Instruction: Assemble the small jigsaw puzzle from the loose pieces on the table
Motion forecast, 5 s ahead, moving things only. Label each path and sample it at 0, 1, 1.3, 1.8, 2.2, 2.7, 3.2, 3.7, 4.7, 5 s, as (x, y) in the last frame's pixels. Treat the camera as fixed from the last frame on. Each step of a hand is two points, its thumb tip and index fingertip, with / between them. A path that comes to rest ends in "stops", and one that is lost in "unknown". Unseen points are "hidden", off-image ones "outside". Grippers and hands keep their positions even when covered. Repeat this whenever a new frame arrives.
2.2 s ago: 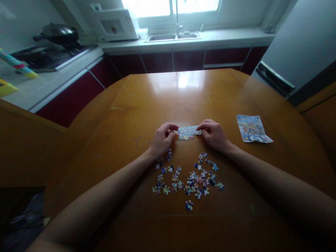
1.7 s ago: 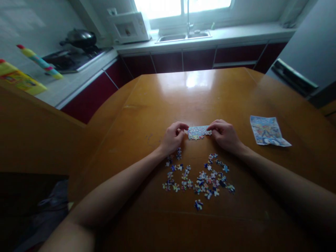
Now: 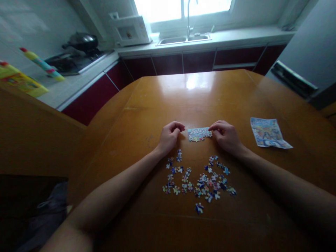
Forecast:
left hand: (178, 131)/(184, 129) (190, 138)/(197, 137) (188, 135)/(194, 135) (187, 134)/(193, 135) (186, 134)/(192, 134) stops
right hand: (214, 131)/(209, 133) (214, 130)/(207, 134) (215, 129)/(208, 134) (215, 129)/(209, 133) (215, 129)/(209, 133) (214, 129)/(209, 133) (214, 130)/(209, 133) (214, 130)/(209, 133) (175, 189)/(176, 186) (176, 202)/(172, 196)

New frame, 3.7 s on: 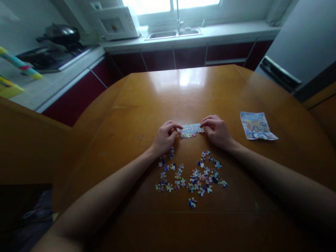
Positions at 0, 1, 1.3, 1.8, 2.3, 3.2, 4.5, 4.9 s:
small yellow-green jigsaw piece: (170, 188) hidden hidden (193, 146) (192, 141) (191, 135) hidden hidden
left hand: (176, 131)/(183, 130) (175, 132)/(183, 131) (175, 131)/(183, 131) (181, 134)/(186, 134) (190, 148)/(193, 143) (186, 138)/(191, 135) (189, 140)/(194, 137) (188, 140)/(194, 136)
right hand: (205, 126)/(201, 130) (168, 186)/(169, 184) (169, 200)/(165, 194) (193, 147)/(192, 148) (193, 144)/(194, 139) (207, 132)/(205, 133) (207, 126)/(201, 129) (205, 130)/(198, 134)

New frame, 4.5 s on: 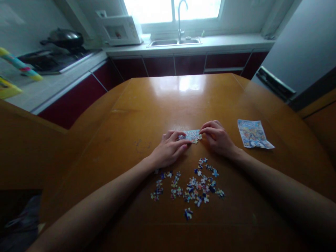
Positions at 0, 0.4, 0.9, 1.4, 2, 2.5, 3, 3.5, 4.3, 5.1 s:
left hand: (186, 147)/(192, 144) (185, 147)/(191, 143) (175, 133)/(180, 131) (175, 133)/(180, 131) (174, 132)/(179, 131) stops
right hand: (205, 133)/(199, 136) (203, 137)/(196, 141) (202, 138)/(196, 142) (204, 135)/(198, 139) (209, 131)/(202, 134) (208, 131)/(202, 135) (207, 132)/(202, 136) (207, 132)/(202, 136) (207, 132)/(203, 136) (180, 183)/(177, 182)

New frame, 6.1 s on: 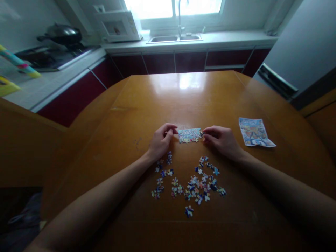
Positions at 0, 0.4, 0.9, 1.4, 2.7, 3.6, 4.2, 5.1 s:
left hand: (173, 130)/(177, 129) (173, 130)/(177, 129) (173, 130)/(177, 129) (173, 130)/(177, 129) (171, 129)/(174, 128) (180, 141)/(181, 132) (174, 134)/(177, 130) (172, 132)/(177, 129)
right hand: (203, 136)/(203, 133) (203, 140)/(201, 139) (202, 141)/(201, 140) (204, 138)/(201, 138) (207, 134)/(202, 136) (198, 139)/(197, 133) (202, 134)/(200, 133) (202, 133)/(200, 133)

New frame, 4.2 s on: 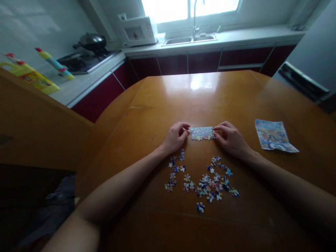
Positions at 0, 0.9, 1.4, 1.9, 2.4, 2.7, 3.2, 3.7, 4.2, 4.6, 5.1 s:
small blue-green jigsaw piece: (235, 193) (235, 193) (235, 193) (235, 193) (232, 190) (235, 191) (242, 195) (213, 136) (198, 137) stops
left hand: (187, 132)/(190, 129) (185, 130)/(189, 128) (185, 130)/(189, 128) (185, 129)/(189, 128) (185, 130)/(189, 128) (185, 130)/(189, 128) (185, 130)/(189, 128) (191, 132)/(192, 131) (196, 138)/(198, 138) (196, 138)/(200, 135) (197, 141)/(200, 137)
right hand: (214, 134)/(212, 132) (215, 133)/(213, 132) (216, 132)/(213, 133) (216, 133)/(213, 132) (234, 190)/(236, 189) (241, 195)/(240, 196) (248, 198)/(247, 202) (210, 138)/(211, 131) (199, 136)/(197, 134) (199, 137)/(201, 134) (199, 137)/(203, 134)

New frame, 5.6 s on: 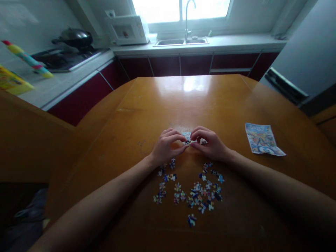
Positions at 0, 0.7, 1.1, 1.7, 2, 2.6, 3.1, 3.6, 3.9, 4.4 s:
left hand: (187, 145)/(186, 142) (177, 140)/(183, 144) (177, 140)/(183, 143) (179, 141)/(186, 147) (179, 142)/(188, 147) (178, 141)/(185, 148) (171, 137)/(176, 140) stops
right hand: (191, 144)/(192, 143) (190, 148)/(189, 152) (189, 148)/(187, 153) (195, 136)/(193, 139) (198, 131)/(197, 134) stops

